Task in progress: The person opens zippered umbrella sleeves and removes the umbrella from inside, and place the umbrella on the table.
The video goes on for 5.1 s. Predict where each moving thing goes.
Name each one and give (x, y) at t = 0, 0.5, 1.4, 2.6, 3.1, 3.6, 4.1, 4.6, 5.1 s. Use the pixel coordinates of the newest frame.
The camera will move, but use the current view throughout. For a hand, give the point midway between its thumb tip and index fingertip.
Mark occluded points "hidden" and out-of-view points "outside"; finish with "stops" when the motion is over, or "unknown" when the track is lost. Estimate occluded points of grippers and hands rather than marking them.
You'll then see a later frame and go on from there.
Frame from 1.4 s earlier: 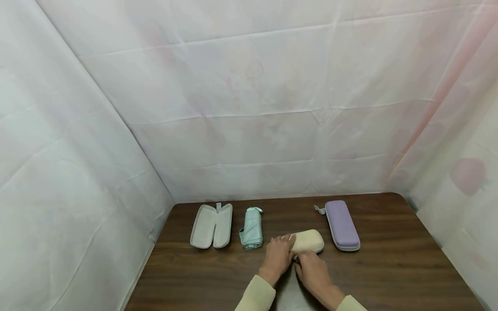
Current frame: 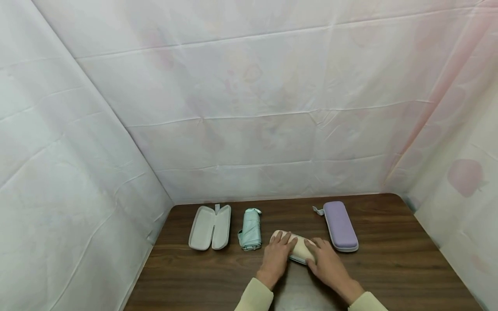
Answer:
left hand: (291, 248) (289, 246) (299, 245) (300, 247) (305, 257) (308, 260) (306, 256) (300, 249) (291, 243)
right hand: (305, 252) (307, 257) (304, 263) (299, 267) (313, 261) (312, 257) (311, 258) (313, 257) (314, 253)

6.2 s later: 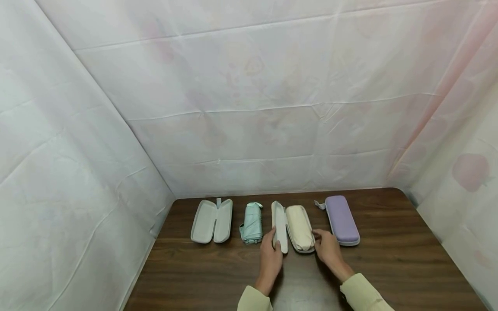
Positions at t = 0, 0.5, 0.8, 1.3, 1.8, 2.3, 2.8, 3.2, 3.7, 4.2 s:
cream folded umbrella: (300, 228) (300, 227) (300, 225) (299, 225) (299, 224) (299, 224) (300, 223) (300, 224) (301, 223) (309, 216)
right hand: (317, 239) (318, 237) (319, 235) (312, 230) (301, 231) (299, 230) (298, 227) (299, 227) (302, 224) (313, 217)

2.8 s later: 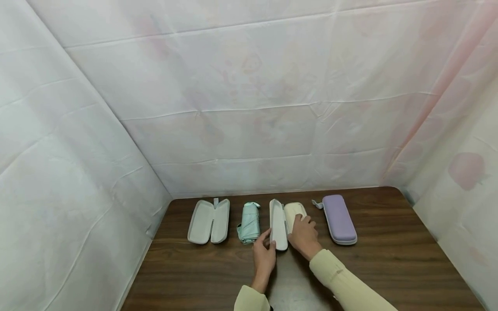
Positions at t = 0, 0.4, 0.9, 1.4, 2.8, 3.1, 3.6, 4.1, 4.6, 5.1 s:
cream folded umbrella: (297, 223) (297, 224) (298, 223) (307, 215) (310, 221) stops
left hand: (272, 238) (271, 237) (269, 236) (265, 237) (262, 235) (263, 235) (278, 236) (307, 240) (322, 240) (337, 243)
right hand: (296, 227) (296, 227) (300, 224) (310, 217) (310, 223) (311, 224) (320, 220) (334, 219) (346, 220) (351, 219)

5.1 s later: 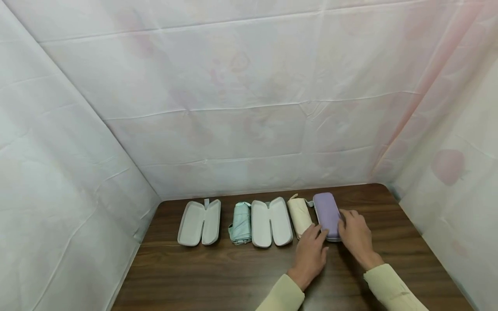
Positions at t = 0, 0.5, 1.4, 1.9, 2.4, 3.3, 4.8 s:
purple zippered umbrella case: (328, 217) (329, 216) (329, 218) (330, 220) (332, 225) (334, 230) (341, 236)
left hand: (328, 241) (341, 244) (344, 245) (343, 247) (341, 249) (341, 253) (344, 255)
right hand: (341, 217) (344, 215) (348, 216) (350, 214) (352, 210) (342, 207) (344, 218)

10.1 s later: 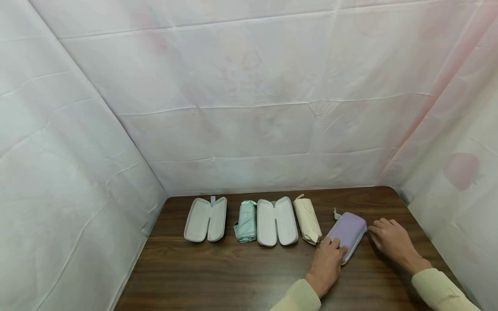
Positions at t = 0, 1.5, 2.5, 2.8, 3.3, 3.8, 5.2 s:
right hand: (372, 233) (363, 241) (361, 250) (362, 252) (361, 255) (363, 259) (360, 264)

